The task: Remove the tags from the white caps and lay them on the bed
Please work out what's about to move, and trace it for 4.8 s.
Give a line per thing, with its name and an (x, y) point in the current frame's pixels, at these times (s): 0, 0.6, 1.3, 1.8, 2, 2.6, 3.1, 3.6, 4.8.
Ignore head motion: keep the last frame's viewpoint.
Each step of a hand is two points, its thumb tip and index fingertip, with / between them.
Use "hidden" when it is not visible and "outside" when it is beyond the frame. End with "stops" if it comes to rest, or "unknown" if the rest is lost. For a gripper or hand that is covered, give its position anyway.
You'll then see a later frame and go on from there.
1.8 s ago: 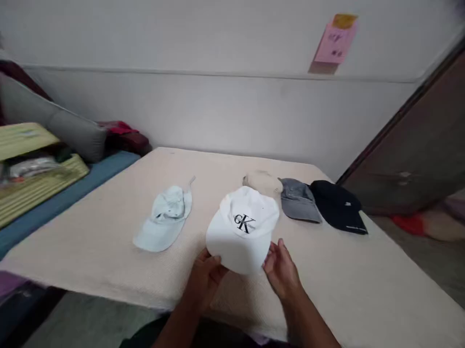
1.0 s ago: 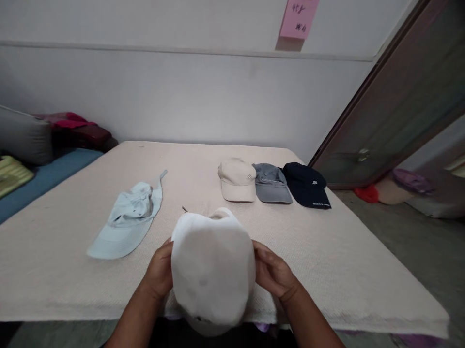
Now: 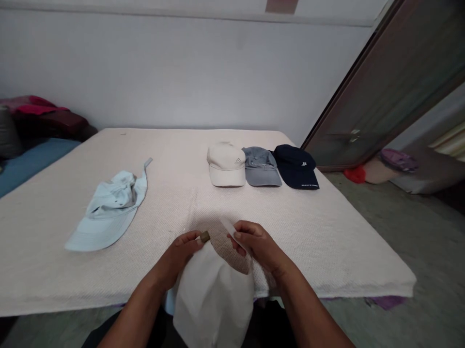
white cap with black CK logo: (214, 293) (211, 298) (212, 304) (211, 308) (212, 310) (212, 308) (213, 308) (214, 311) (213, 314)
left hand: (206, 242)/(210, 239) (204, 239)/(205, 243) (210, 246)/(210, 251) (213, 251)/(213, 256) (214, 253)/(214, 259) (207, 247)/(212, 253) (207, 252)/(210, 251) (209, 253)/(212, 252) (214, 263)/(215, 260)
right hand: (234, 235)/(234, 239) (222, 238)/(229, 247) (220, 243)/(223, 251) (220, 248)/(222, 253) (221, 250)/(223, 255) (219, 244)/(213, 246) (220, 252)/(216, 248) (220, 250)/(215, 247) (216, 254)/(210, 246)

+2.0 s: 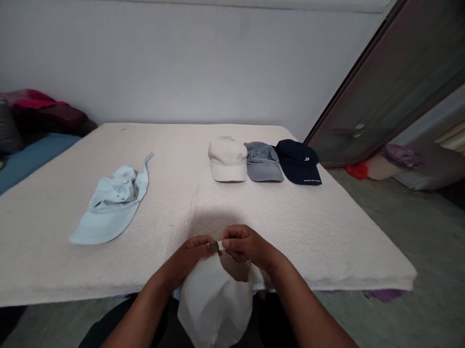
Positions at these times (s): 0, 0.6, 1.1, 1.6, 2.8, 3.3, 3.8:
left hand: (217, 247)/(216, 252) (209, 241)/(214, 246) (210, 246)/(212, 245) (211, 246)/(214, 246) (216, 256)/(218, 253) (219, 257)/(221, 253) (218, 252)/(221, 257)
right hand: (223, 244)/(225, 249) (222, 237)/(216, 240) (223, 246)/(218, 241) (222, 244)/(217, 241) (219, 247)/(213, 239) (217, 252)/(210, 245) (218, 251)/(211, 245)

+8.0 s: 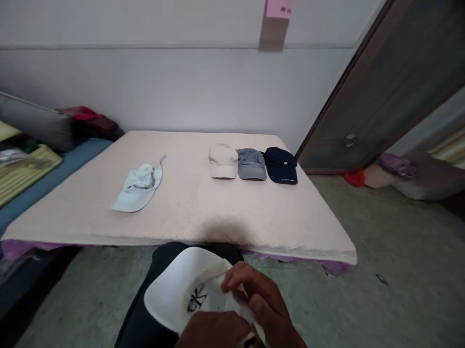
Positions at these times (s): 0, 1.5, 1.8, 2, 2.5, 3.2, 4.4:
white cap with black CK logo: (196, 293) (230, 333) (270, 234) (300, 205) (289, 208) stops
pale blue-white cap with small polo logo: (139, 187) (139, 187) (139, 187) (139, 187) (139, 187) (139, 187) (200, 230)
left hand: (254, 346)/outside (184, 219)/(189, 219) (189, 211)/(197, 210) (180, 267)/(177, 253) (165, 279)/(170, 276) (120, 212)/(126, 211) (140, 275)/(156, 256)
right hand: (251, 296)/(231, 292) (288, 343)/(263, 300) (310, 264)/(304, 246) (322, 222)/(321, 213) (304, 228)/(310, 230) (260, 269)/(264, 266) (186, 250)/(189, 223)

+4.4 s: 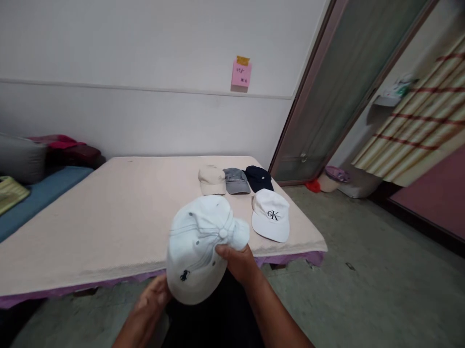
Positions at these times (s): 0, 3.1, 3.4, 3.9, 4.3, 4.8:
pale blue-white cap with small polo logo: (203, 246) (205, 279) (204, 293) (202, 274) (206, 286) (205, 297)
left hand: (168, 285)/(175, 270) (183, 274)/(187, 269) (186, 312)/(196, 284) (178, 255)/(183, 247) (194, 270)/(199, 274) (198, 278)/(203, 282)
right hand: (216, 246)/(211, 228) (241, 236)/(226, 242) (232, 256)/(229, 259) (240, 255)/(235, 250) (241, 279)/(234, 264) (240, 270)/(235, 273)

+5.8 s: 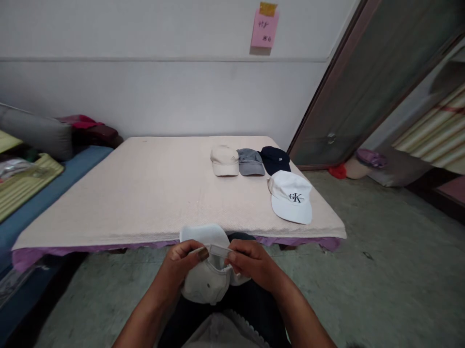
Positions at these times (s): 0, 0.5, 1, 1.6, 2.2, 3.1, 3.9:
left hand: (207, 249)/(206, 253) (208, 254)/(207, 255) (207, 253)/(205, 256) (205, 249)/(206, 252) (207, 254)/(206, 256) (202, 250)/(205, 254) (194, 247)/(198, 251)
right hand: (229, 255)/(229, 268) (223, 253)/(221, 260) (218, 253)/(220, 261) (214, 251)/(219, 260) (216, 248)/(219, 256) (210, 251)/(213, 257) (216, 243)/(219, 249)

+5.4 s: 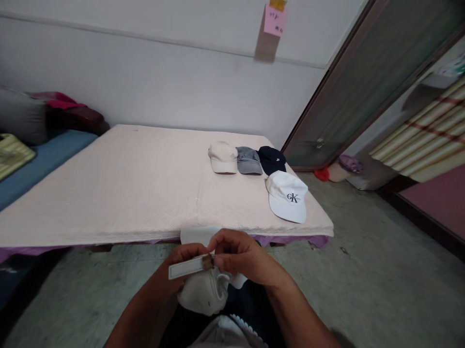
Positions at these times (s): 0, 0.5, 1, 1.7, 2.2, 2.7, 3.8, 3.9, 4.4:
pale blue-white cap with small polo logo: (204, 276) (205, 282) (220, 273) (219, 280) (220, 277) (226, 264) (244, 195) stops
left hand: (211, 264)/(210, 269) (211, 263)/(213, 271) (213, 246)/(217, 250) (218, 266)/(220, 260) (227, 257)/(225, 258) (230, 239)/(227, 244) (225, 188)/(226, 190) (230, 193)/(229, 193) (222, 217)/(222, 213)
right hand: (215, 262)/(211, 255) (213, 265)/(212, 258) (231, 250)/(225, 248) (227, 255)/(232, 256) (228, 249)/(234, 250) (234, 235)/(240, 238) unknown

